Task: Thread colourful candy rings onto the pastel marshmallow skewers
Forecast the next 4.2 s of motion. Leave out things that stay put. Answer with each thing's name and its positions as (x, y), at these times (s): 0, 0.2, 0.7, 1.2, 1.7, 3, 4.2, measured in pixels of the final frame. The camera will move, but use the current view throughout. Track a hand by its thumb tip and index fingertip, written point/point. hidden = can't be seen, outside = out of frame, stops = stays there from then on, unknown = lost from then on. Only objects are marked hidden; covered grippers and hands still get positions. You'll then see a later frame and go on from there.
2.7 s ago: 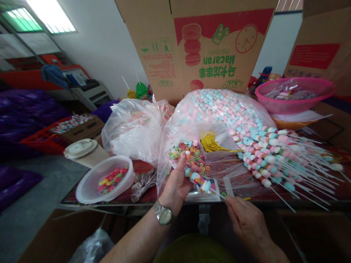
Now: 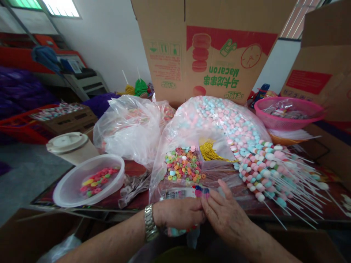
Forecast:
marshmallow skewer in clear wrapper: (178, 229) (183, 216) (192, 191) (189, 191) (198, 200) (178, 238) hidden
gold twist tie: hidden hidden hidden (221, 144) (205, 186) hidden hidden
left hand: (205, 207)/(198, 207) (202, 227)/(199, 231) (197, 188)/(198, 196) (197, 177)/(198, 181) (207, 191)/(205, 203) (194, 202)/(197, 212) (190, 186)/(191, 188)
right hand: (210, 213)/(201, 208) (204, 228)/(206, 238) (218, 153)/(219, 155) (222, 150)/(219, 154) (209, 191)/(206, 168) (186, 208)/(189, 220) (262, 228)/(258, 220)

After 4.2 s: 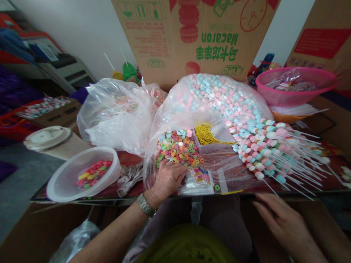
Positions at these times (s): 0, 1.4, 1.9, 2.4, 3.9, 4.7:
clear printed candy wrapper: hidden (222, 185) (212, 171) (209, 173) (214, 180) (203, 178)
pastel marshmallow skewer: hidden hidden hidden (248, 170) (232, 161) (242, 182)
left hand: (187, 171)/(188, 173) (222, 185)/(216, 194) (211, 174)/(209, 183) (203, 176)/(209, 173) (212, 184)/(208, 184) (196, 181)/(203, 177)
right hand: (259, 204)/(256, 197) (228, 181)/(229, 187) (258, 156)/(260, 162) (279, 174)/(267, 162) (235, 182)/(227, 180) (269, 196)/(258, 189)

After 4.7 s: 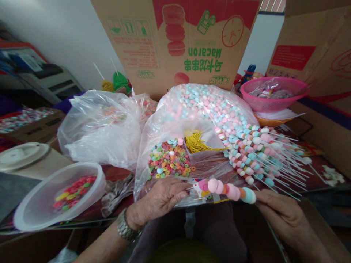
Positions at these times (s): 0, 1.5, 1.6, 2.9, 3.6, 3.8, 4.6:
clear printed candy wrapper: (193, 190) (190, 192) (190, 185) (183, 178) (182, 174) (185, 178) (184, 164)
pastel marshmallow skewer: (231, 191) (215, 197) (209, 194) (192, 185) (192, 183) (190, 184) (187, 168)
left hand: (186, 194)/(194, 188) (196, 182)/(192, 185) (197, 181)/(195, 179) (176, 158)/(186, 161) (179, 161)/(188, 160) (185, 160)/(191, 161) (180, 163)/(190, 167)
right hand: (258, 204)/(247, 197) (235, 208)/(224, 207) (231, 208)/(220, 208) (206, 203)/(201, 210) (207, 201)/(205, 214) (202, 199)/(198, 208) (207, 195)/(206, 209)

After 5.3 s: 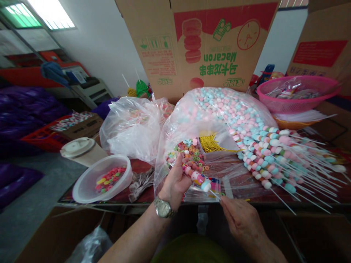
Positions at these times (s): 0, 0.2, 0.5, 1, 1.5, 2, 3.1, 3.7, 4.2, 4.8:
clear printed candy wrapper: (193, 175) (195, 175) (195, 174) (195, 173) (194, 163) (196, 170) (203, 189) (190, 202) (186, 211) (187, 180)
pastel marshmallow skewer: (196, 177) (197, 178) (198, 177) (197, 175) (195, 165) (196, 170) (202, 190) (190, 202) (186, 211) (187, 180)
left hand: (181, 153)/(187, 159) (186, 155)/(192, 163) (189, 155)/(196, 164) (196, 159)/(199, 166) (209, 173)/(219, 184) (215, 178)/(212, 193) (211, 186)/(212, 192) (214, 190)/(212, 200) (210, 205)/(203, 213) (189, 169)/(190, 176)
right hand: (226, 204)/(219, 200) (226, 200)/(219, 200) (220, 201)/(216, 206) (228, 198)/(221, 197) (215, 189)/(208, 187) (221, 192)/(217, 197) (227, 179)/(223, 175) (211, 185)/(209, 193) (209, 201)/(204, 199) (210, 142)/(213, 146)

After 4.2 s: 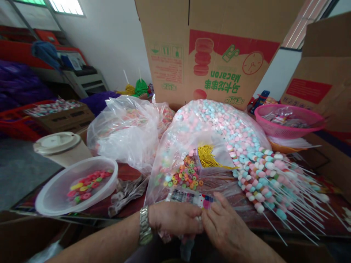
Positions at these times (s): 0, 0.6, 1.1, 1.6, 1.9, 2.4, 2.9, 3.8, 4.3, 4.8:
clear printed candy wrapper: (178, 235) (182, 197) (180, 200) (187, 210) (186, 214) (186, 220) (180, 236) (186, 199) (258, 219) hidden
pastel marshmallow skewer: (178, 235) (182, 197) (180, 200) (187, 210) (186, 214) (186, 220) (181, 234) (186, 202) (258, 222) hidden
gold twist tie: hidden hidden (194, 180) (199, 192) (200, 195) (200, 196) (197, 205) hidden hidden hidden
left hand: (205, 230)/(197, 239) (186, 185)/(186, 193) (188, 185)/(190, 187) (198, 193)/(202, 200) (199, 194)/(201, 202) (198, 197)/(197, 208) (195, 206)/(193, 196) (189, 227)/(192, 207) (224, 246)/(214, 249) (196, 190)/(196, 195)
right hand: (204, 224)/(198, 221) (208, 156)/(211, 160) (204, 178)/(196, 178) (199, 195)/(203, 170) (202, 201)/(215, 177) (202, 203)/(209, 184) (199, 209)/(200, 220) (178, 221)/(180, 238) (255, 238)/(254, 229) (273, 238)/(273, 228)

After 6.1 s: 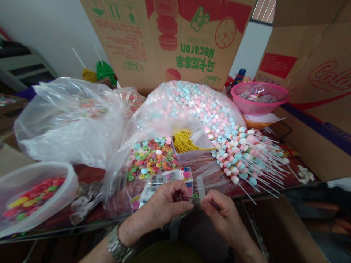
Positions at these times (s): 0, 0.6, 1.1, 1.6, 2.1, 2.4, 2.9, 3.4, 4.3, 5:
clear printed candy wrapper: (193, 202) (192, 196) (195, 187) (185, 185) (183, 190) (184, 188) (187, 197) (186, 196) (165, 184) (174, 184)
pastel marshmallow skewer: hidden hidden hidden (230, 176) (226, 187) (222, 190) (211, 201) (202, 198) (179, 196) (180, 191)
left hand: (193, 204)/(187, 202) (192, 202)/(188, 201) (186, 188)/(188, 195) (171, 186)/(177, 188) (172, 186)/(168, 201) (174, 186)/(168, 203) (185, 188)/(178, 199) (195, 212)/(188, 193) (166, 160)/(173, 161) (177, 172)/(182, 172)
right hand: (203, 201)/(206, 214) (204, 193)/(208, 203) (225, 177)/(225, 189) (254, 190)/(247, 183) (255, 204)/(246, 194) (252, 206)/(244, 196) (239, 210)/(227, 204) (229, 209)/(218, 207) (194, 213)/(193, 225) (191, 210)/(190, 222)

